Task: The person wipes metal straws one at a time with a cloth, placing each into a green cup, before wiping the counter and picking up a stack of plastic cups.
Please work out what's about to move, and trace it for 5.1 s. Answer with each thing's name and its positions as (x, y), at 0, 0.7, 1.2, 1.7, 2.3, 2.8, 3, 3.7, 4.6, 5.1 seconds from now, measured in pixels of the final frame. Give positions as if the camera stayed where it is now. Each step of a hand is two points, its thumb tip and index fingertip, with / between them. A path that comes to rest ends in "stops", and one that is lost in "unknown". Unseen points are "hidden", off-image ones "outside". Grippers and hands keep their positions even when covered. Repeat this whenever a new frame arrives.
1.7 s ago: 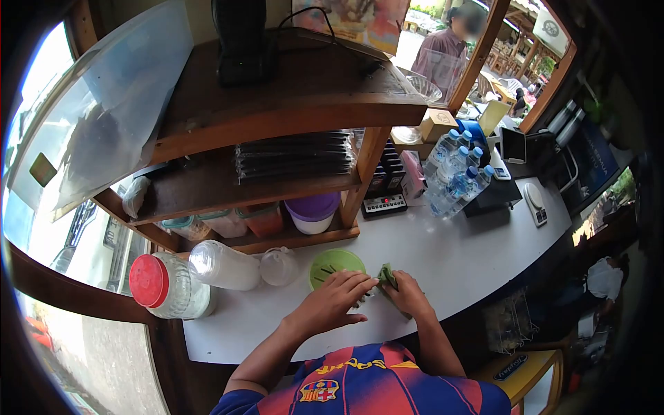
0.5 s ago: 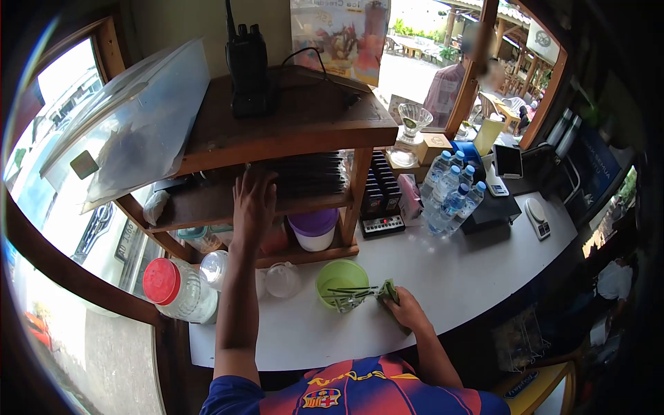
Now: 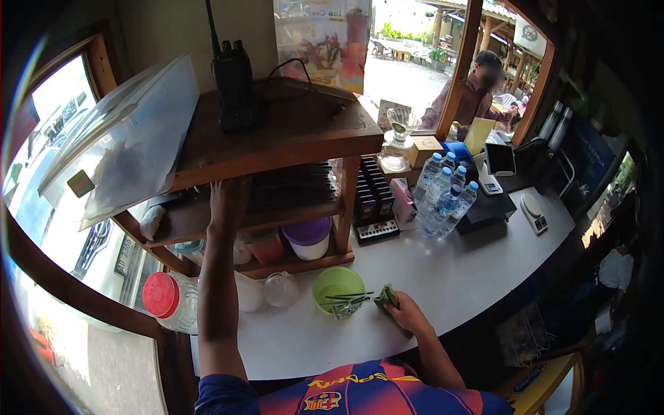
green cloth: (389, 303) (383, 294) (339, 314) (342, 365) (385, 346) (375, 358) (380, 354) (343, 368) (360, 279) (372, 277)
dark metal straw: hidden (292, 215) (225, 298) (344, 352) (369, 354) (354, 351) (349, 356) (331, 376) (292, 337) (292, 337)
left hand: (248, 177)/(245, 162) (256, 254)/(257, 248) (247, 340)/(248, 333) (341, 385)/(342, 380) (376, 368)/(376, 363) (377, 364)/(377, 360) (370, 366)/(370, 362) (348, 375)/(341, 375) (261, 281)/(254, 267) (264, 215)/(264, 205)
right hand: (387, 304)/(388, 301) (387, 283)/(378, 284) (342, 301)/(334, 303) (362, 364)/(347, 365) (386, 353)/(377, 353) (379, 362)/(373, 360) (383, 363)/(376, 361) (349, 382)/(338, 377) (363, 291)/(365, 272) (371, 296)/(376, 277)

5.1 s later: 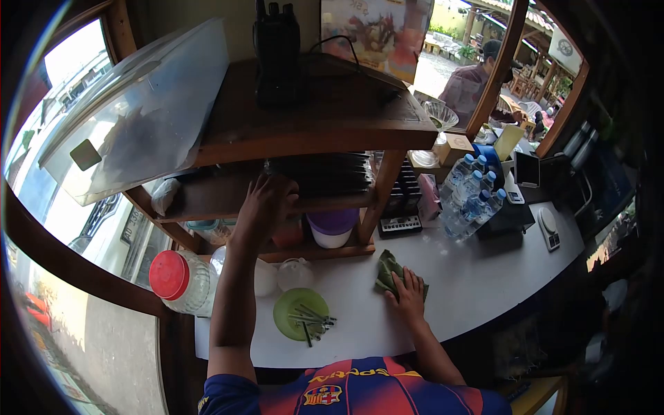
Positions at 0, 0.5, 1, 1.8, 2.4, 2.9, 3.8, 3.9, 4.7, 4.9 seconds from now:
green cloth: (391, 273) (427, 278) (425, 297) (385, 332) (385, 363) (382, 327) (389, 281) (396, 278) (430, 277) (433, 278)
dark metal straw: hidden (347, 218) (410, 312) (382, 319) (389, 375) (309, 339) hidden hidden hidden hidden
dark metal straw: hidden hidden hidden hidden hidden hidden hidden hidden (319, 172) (340, 190)
left hand: (292, 200)/(294, 189) (295, 234)/(296, 230) (394, 323)/(395, 320) (378, 343)/(384, 346) (400, 371)/(389, 366) (297, 333)/(292, 330) (295, 191)/(298, 180) (291, 189)/(291, 179) (281, 206)/(288, 193) (294, 193)/(303, 177)
right hand: (388, 293)/(395, 274) (447, 275)/(438, 261) (433, 304)/(426, 290) (396, 331)/(388, 325) (386, 373)/(379, 365) (390, 328)/(388, 326) (389, 297)/(397, 278) (396, 294)/(403, 276) (440, 278)/(432, 272) (442, 280)/(434, 274)

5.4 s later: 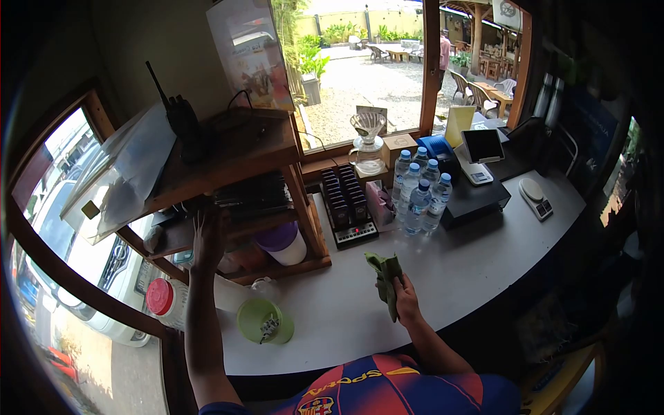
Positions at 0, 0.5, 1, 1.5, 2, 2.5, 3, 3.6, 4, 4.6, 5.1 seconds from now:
green cloth: (386, 277) (347, 285) (359, 308) (340, 363) (328, 367) (296, 409) (312, 389) (359, 323) (354, 314) (339, 294) (383, 267)
dark metal straw: (288, 236) (332, 264) (356, 329) (334, 347) (338, 375) (303, 393) (283, 372) (250, 330) hidden hidden hidden
left hand: (227, 221)/(225, 212) (302, 299)/(302, 293) (347, 340)/(357, 343) (339, 372)/(349, 370) (330, 383)/(340, 382) (306, 407)/(314, 403) (310, 399)/(305, 394) (235, 321)/(226, 316) (256, 324)/(254, 323) (238, 244)/(233, 226) (253, 228)/(250, 219)
right hand: (397, 277)/(388, 272) (359, 294)/(348, 274) (358, 308)/(344, 305) (339, 354)/(327, 356) (329, 359)/(318, 358) (302, 406)/(291, 400) (323, 400)/(316, 394) (355, 316)/(354, 314) (354, 306)/(350, 304) (344, 291)/(347, 283) (367, 283)/(382, 267)

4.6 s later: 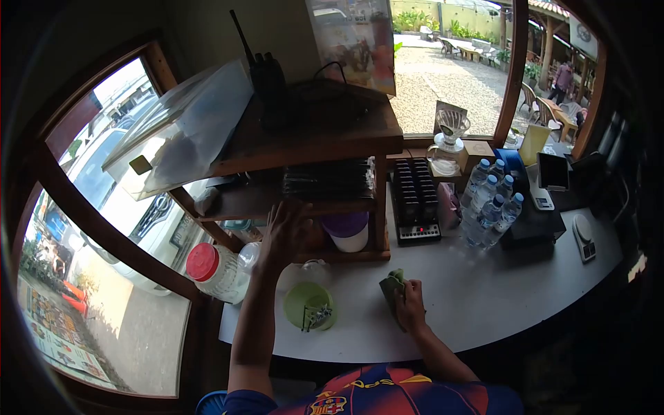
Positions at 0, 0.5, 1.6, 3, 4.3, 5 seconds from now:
green cloth: (393, 293) (440, 274) (408, 319) (382, 323) (384, 309) (383, 309)
dark metal straw: hidden hidden (399, 322) (391, 310) (370, 306) (305, 313)
left hand: (308, 225)/(307, 206) (326, 211)/(325, 201) (398, 326)/(397, 325) (382, 330)/(385, 333) (374, 310)/(368, 303) (314, 321)/(300, 304)
right hand: (399, 291)/(404, 283) (421, 287)/(439, 273) (417, 325)/(413, 315) (390, 322)/(382, 315) (392, 316)/(393, 307) (390, 315)/(391, 307)

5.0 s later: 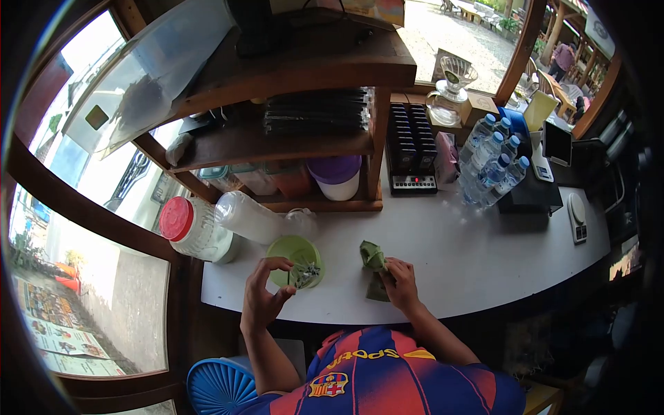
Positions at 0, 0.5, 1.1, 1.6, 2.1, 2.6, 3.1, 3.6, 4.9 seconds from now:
green cloth: (375, 267) (375, 266) (374, 267) (379, 264) (430, 211) (420, 225) (450, 254) (446, 254) (406, 263)
bunch of metal straws: (305, 274) (305, 274) (290, 259) (312, 268) stops
left hand: (301, 287)/(284, 265) (330, 300)/(317, 256) (308, 255)/(300, 248) (310, 271)/(306, 248) (269, 198)/(268, 184) (284, 139)/(282, 121) (283, 138)/(281, 135) (279, 132)/(279, 131) (386, 290)/(385, 300)
right hand: (382, 274)/(383, 265) (382, 273)/(382, 265) (382, 273)/(383, 265) (388, 269)/(388, 263) (407, 232)/(416, 214) (405, 250)/(408, 238) (435, 271)/(442, 260) (428, 269)/(441, 258) (416, 275)/(412, 261)

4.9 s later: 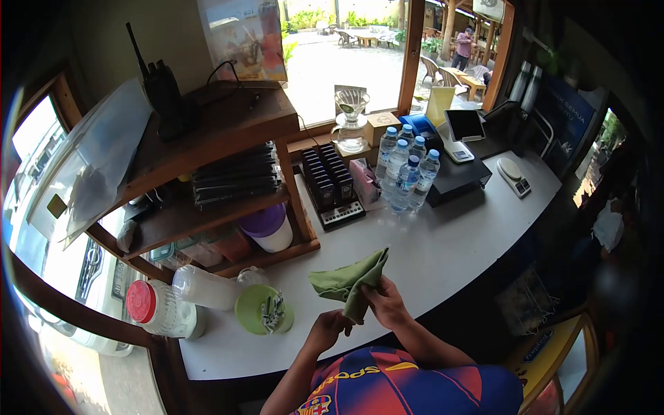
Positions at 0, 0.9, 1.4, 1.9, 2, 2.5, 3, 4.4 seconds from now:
green cloth: (352, 280) (351, 269) (344, 273) (339, 285) (342, 285) (357, 282) (341, 295) (358, 320)
dark metal straw: (351, 300) (356, 284) (344, 269) (345, 287) (347, 286) (338, 280) (354, 286) (372, 336)
left hand: (346, 311)/(351, 320) (353, 312)/(359, 325) (353, 304)/(354, 308) (351, 283)/(346, 277) (353, 280)/(350, 278) (328, 291)/(322, 289) (339, 314)/(341, 314) (378, 335)/(368, 324)
right hand: (364, 286)/(357, 277) (361, 267)/(353, 266) (349, 273)/(342, 272) (350, 297)/(345, 292) (351, 298)/(348, 293) (373, 276)/(357, 276) (359, 290)/(350, 281) (369, 332)/(365, 325)

